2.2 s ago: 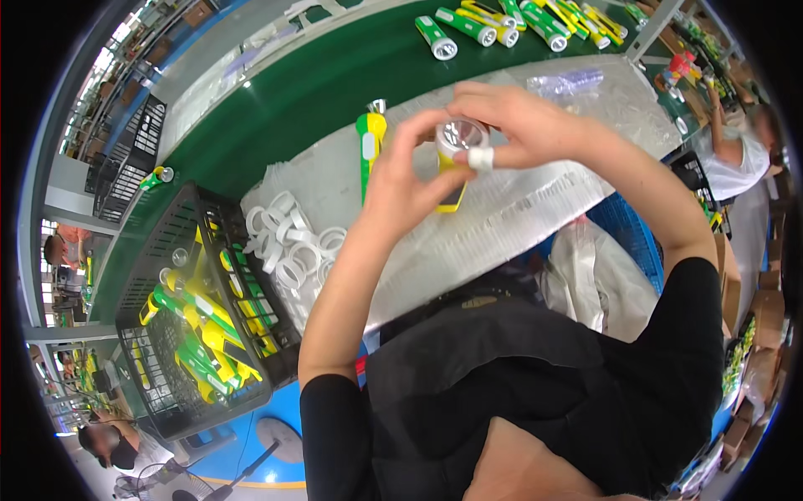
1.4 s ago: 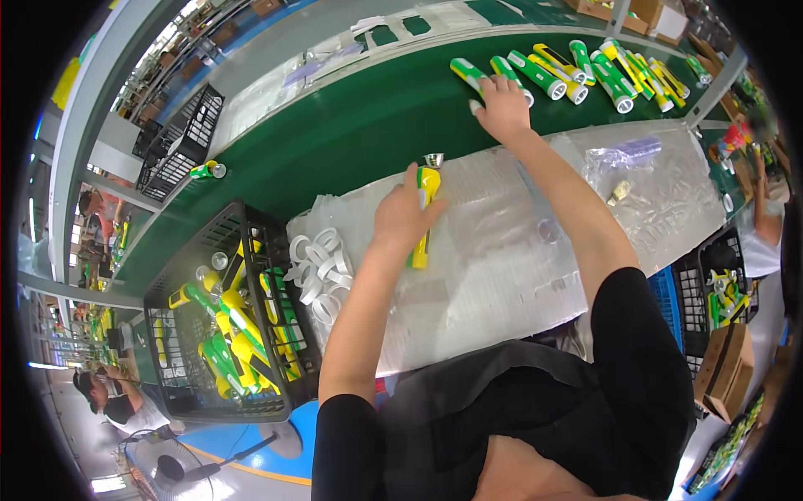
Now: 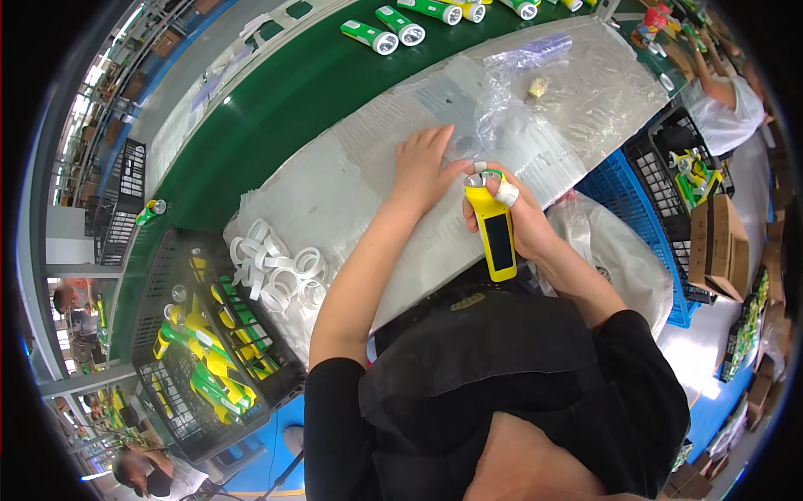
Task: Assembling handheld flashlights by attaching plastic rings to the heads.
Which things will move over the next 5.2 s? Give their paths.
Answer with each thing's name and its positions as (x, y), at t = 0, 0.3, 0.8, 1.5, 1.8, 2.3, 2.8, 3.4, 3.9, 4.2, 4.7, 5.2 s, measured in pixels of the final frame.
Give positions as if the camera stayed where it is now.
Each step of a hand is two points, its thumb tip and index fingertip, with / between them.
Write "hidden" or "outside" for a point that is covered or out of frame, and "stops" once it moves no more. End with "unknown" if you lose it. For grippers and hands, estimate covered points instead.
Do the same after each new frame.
green and yellow flashlight: (492, 228) (481, 224) (404, 258) (379, 171) (384, 178) (389, 178) (404, 177) (408, 179) (408, 176) (390, 171) (349, 107) (356, 47)
white plastic ring: hidden hidden hidden (243, 217) (341, 150) (364, 150) (400, 142) (407, 135) (403, 134) (398, 123) (364, 81) (379, 47)
left hand: (456, 150)/(453, 126) (447, 192)/(446, 151) (365, 229)/(373, 193) (242, 210)/(238, 201) (367, 175)/(346, 157) (385, 181)/(372, 147) (423, 167)/(404, 140) (426, 162)/(408, 135) (422, 155)/(404, 127) (429, 190)/(355, 92) (351, 133)/(319, 97) (213, 294)/(197, 274)
right hand: (491, 176)/(467, 172) (466, 186)/(442, 174) (369, 217)/(359, 211) (361, 150)/(350, 132) (360, 176)/(347, 149) (387, 169)/(362, 126) (440, 135)/(413, 126) (411, 157)/(414, 110) (408, 151)/(414, 110) (424, 132)/(399, 97) (366, 69)/(360, 65) (369, 58)/(382, 34)

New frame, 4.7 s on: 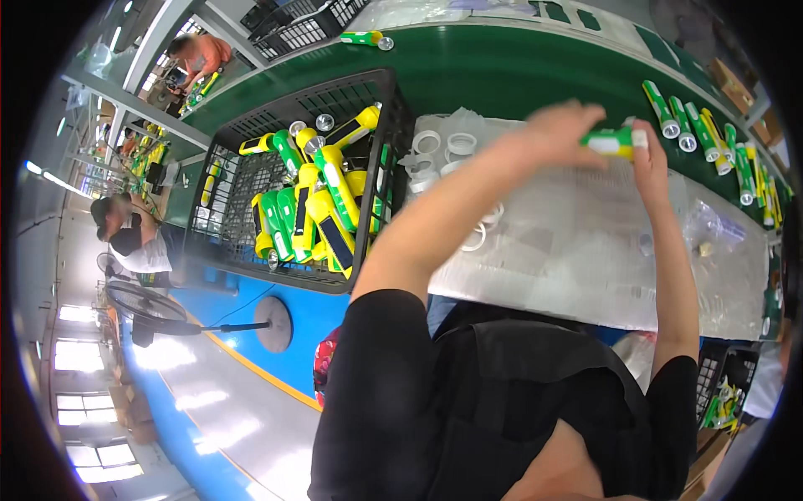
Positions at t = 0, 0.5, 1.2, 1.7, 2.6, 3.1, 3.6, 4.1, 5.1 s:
green and yellow flashlight: (607, 143) (628, 98) (665, 119) stops
green and yellow flashlight: hidden hidden (578, 173) (629, 295) (645, 324) (650, 321) (596, 286) (608, 212) (631, 232)
white plastic ring: (637, 142) (643, 117) (679, 139) stops
white plastic ring: hidden hidden hidden hidden hidden hidden (489, 146) (475, 123) (654, 211)
left hand: (599, 162)/(598, 115) (351, 149)/(351, 122) (561, 205)/(565, 156) (661, 242)/(668, 242) (650, 253)/(657, 233) (645, 266)/(661, 246) (601, 247)/(621, 236) (483, 138)/(468, 131) (631, 235)/(640, 205)
right hand: (636, 131)/(630, 122) (625, 116)/(646, 109) (572, 178)/(574, 145) (619, 278)/(613, 249) (667, 300)/(653, 276) (666, 297)/(649, 273) (603, 241)/(589, 224) (607, 190)/(603, 164) (654, 227)/(652, 194)

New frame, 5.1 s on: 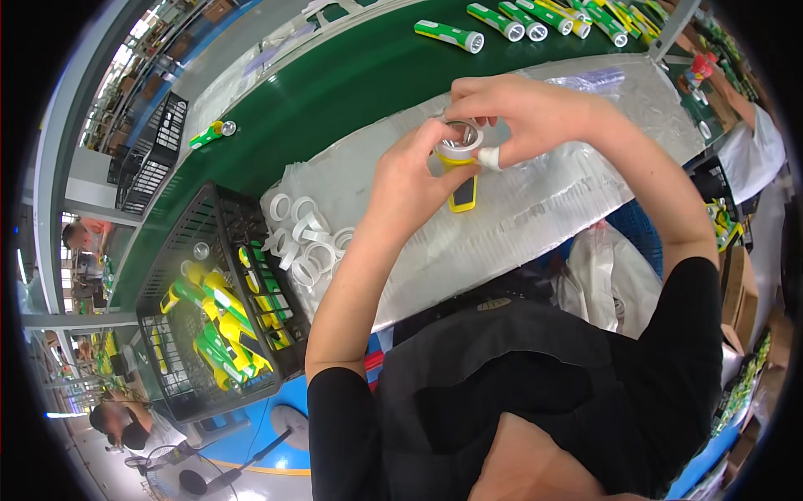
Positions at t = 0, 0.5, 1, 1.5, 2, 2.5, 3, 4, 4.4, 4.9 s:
green and yellow flashlight: (462, 172) (457, 181) (457, 185) (458, 182) (438, 126) (413, 37) (427, 40) stops
green and yellow flashlight: (210, 134) (210, 134) (210, 134) (210, 134) (210, 134) (216, 121) (333, 33) (542, 250) (554, 250) (476, 246)
white plastic ring: (459, 139) (461, 137) (464, 136) (468, 132) (482, 83) (457, 47) (459, 45) (465, 40) stops
left hand: (474, 170)/(458, 138) (481, 165)/(462, 137) (485, 160)/(466, 132) (479, 158)/(465, 134) (501, 152)/(491, 99) (239, 107)/(224, 110) (367, 66)/(354, 56) (506, 166)/(514, 149) (516, 171)/(514, 143) (450, 216)/(459, 185)
right hand: (489, 144)/(462, 118) (479, 159)/(481, 125) (457, 143)/(478, 97) (469, 141)/(480, 115) (474, 70)/(457, 63) (457, 43)/(461, 29) (400, 70)/(380, 28) (522, 214)/(503, 195) (546, 216)/(528, 197) (456, 217)/(438, 205)

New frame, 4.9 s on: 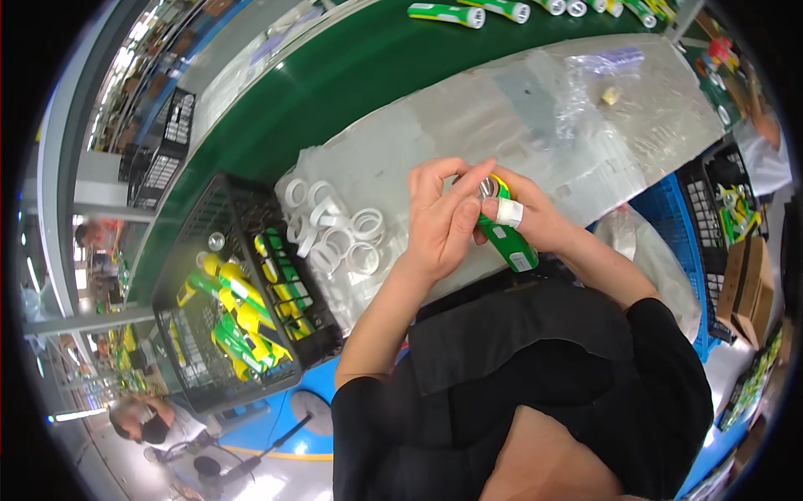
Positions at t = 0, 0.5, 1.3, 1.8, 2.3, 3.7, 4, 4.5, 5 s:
green and yellow flashlight: (506, 230) (439, 186) (443, 188) (465, 187) (470, 181) (470, 183) (464, 183) (369, 151) (428, 12)
green and yellow flashlight: hidden hidden hidden hidden hidden hidden hidden (239, 314) (240, 291)
white plastic ring: hidden hidden (425, 155) (479, 135) (490, 137) (488, 122) (507, 120) (429, 83) hidden
left hand: (476, 199)/(484, 166) (389, 210)/(374, 196) (451, 193)/(431, 158) (495, 179)/(482, 139) (500, 170)/(484, 141) (502, 159)/(484, 130) (508, 172)/(462, 92) (402, 182)/(338, 134) (280, 292)/(270, 286)
right hand: (482, 200)/(462, 187) (453, 155)/(427, 144) (436, 181)/(417, 141) (497, 158)/(474, 125) (512, 149)/(487, 121) (482, 136)/(509, 97) (501, 150)/(481, 108) (420, 82)/(404, 78) (424, 35)/(420, 13)

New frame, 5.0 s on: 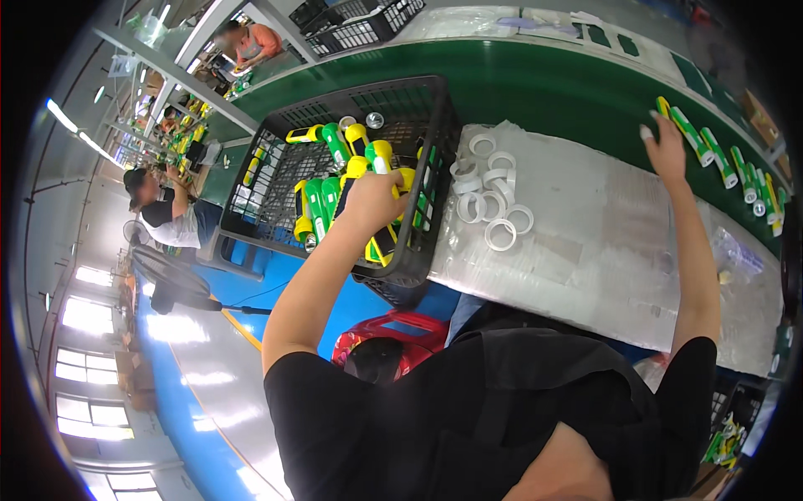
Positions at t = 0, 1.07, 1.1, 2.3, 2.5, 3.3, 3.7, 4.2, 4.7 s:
green and yellow flashlight: (666, 118) (692, 144) stops
green and yellow flashlight: (381, 169) (635, 322) (635, 322) (658, 323) (642, 311) (628, 239) (631, 245) (638, 251) (644, 258)
white plastic ring: hidden hidden hidden hidden hidden hidden (639, 211) (648, 226) (660, 239)
left hand: (407, 200)/(401, 188) (649, 259)/(650, 265) (650, 265)/(647, 268) (647, 292)/(669, 278) (624, 283)/(641, 273) (521, 228)/(543, 209) (620, 237)/(625, 214) (625, 254)/(642, 228) (648, 263)/(656, 235)
right hand: (647, 126)/(656, 110) (636, 295)/(614, 276) (639, 291)/(620, 275) (665, 296)/(649, 274) (638, 291)/(622, 271) (627, 221)/(621, 195) (611, 226)/(616, 196) (640, 248)/(655, 217) (667, 262)/(667, 232)

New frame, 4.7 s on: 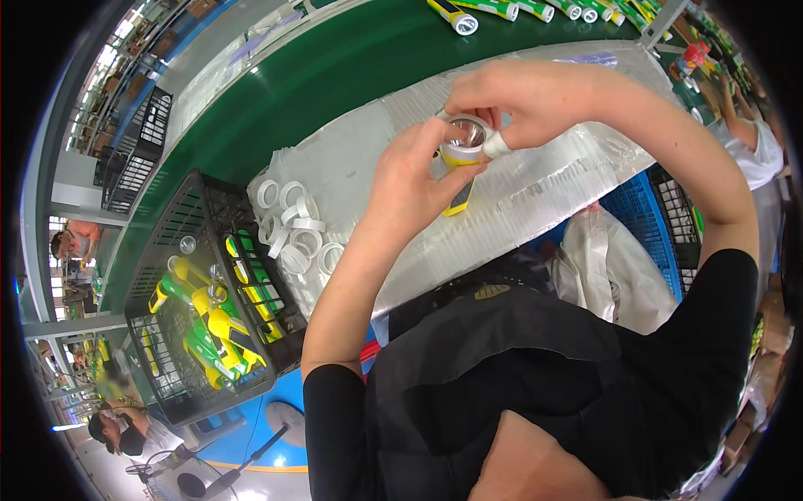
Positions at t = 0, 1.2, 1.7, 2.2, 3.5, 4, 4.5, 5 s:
green and yellow flashlight: (460, 175) (407, 162) (399, 26) (415, 29) stops
green and yellow flashlight: (235, 338) (235, 338) (245, 345) (258, 232) (548, 210) (535, 208) (463, 241) (436, 194)
white plastic ring: (465, 138) (401, 140) (419, 36) (430, 38) stops
left hand: (479, 167)/(462, 136) (428, 196)/(383, 142) (257, 319)/(244, 307) (298, 255)/(288, 224) (516, 144)/(513, 119) (502, 171)/(505, 133) (436, 211)/(449, 180) (353, 263)/(337, 251)
right hand: (497, 148)/(472, 121) (415, 123)/(400, 114) (436, 28)/(444, 7) (328, 202)/(303, 174) (552, 171)/(527, 159) (536, 169)/(505, 160) (436, 210)/(420, 198) (428, 186)/(404, 158)

